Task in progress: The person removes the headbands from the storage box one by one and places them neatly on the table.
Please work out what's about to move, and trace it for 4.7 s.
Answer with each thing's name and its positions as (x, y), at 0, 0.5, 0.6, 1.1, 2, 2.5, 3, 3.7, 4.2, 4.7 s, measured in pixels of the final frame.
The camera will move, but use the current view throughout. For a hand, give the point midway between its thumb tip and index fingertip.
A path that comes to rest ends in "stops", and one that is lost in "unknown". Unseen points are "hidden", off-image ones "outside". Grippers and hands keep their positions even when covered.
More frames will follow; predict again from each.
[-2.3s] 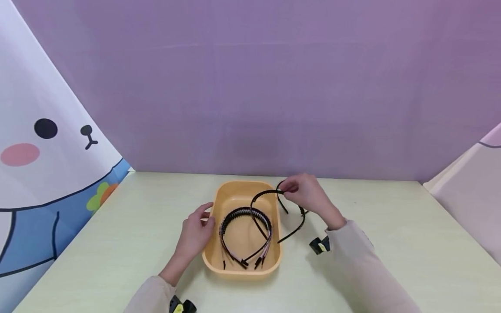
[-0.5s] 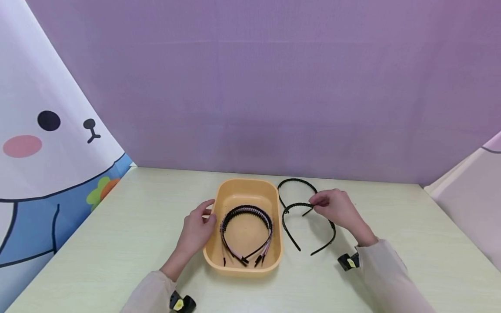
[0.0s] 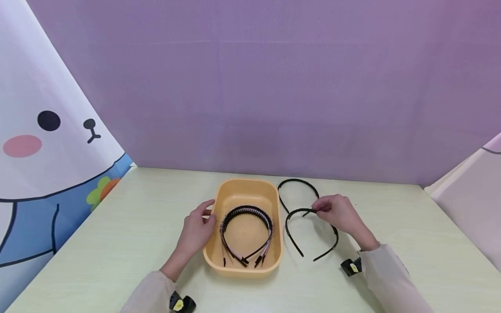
black toothed headband: (312, 231) (316, 235) (317, 235) (319, 237) (316, 242) (308, 243) stops
right hand: (314, 211) (319, 215) (320, 215) (321, 217) (319, 220) (312, 221) (306, 222) (306, 222) (306, 220) (306, 216)

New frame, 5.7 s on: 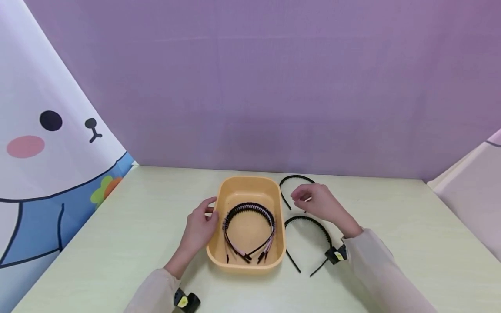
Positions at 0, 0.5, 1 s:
right hand: (293, 201) (279, 196) unknown

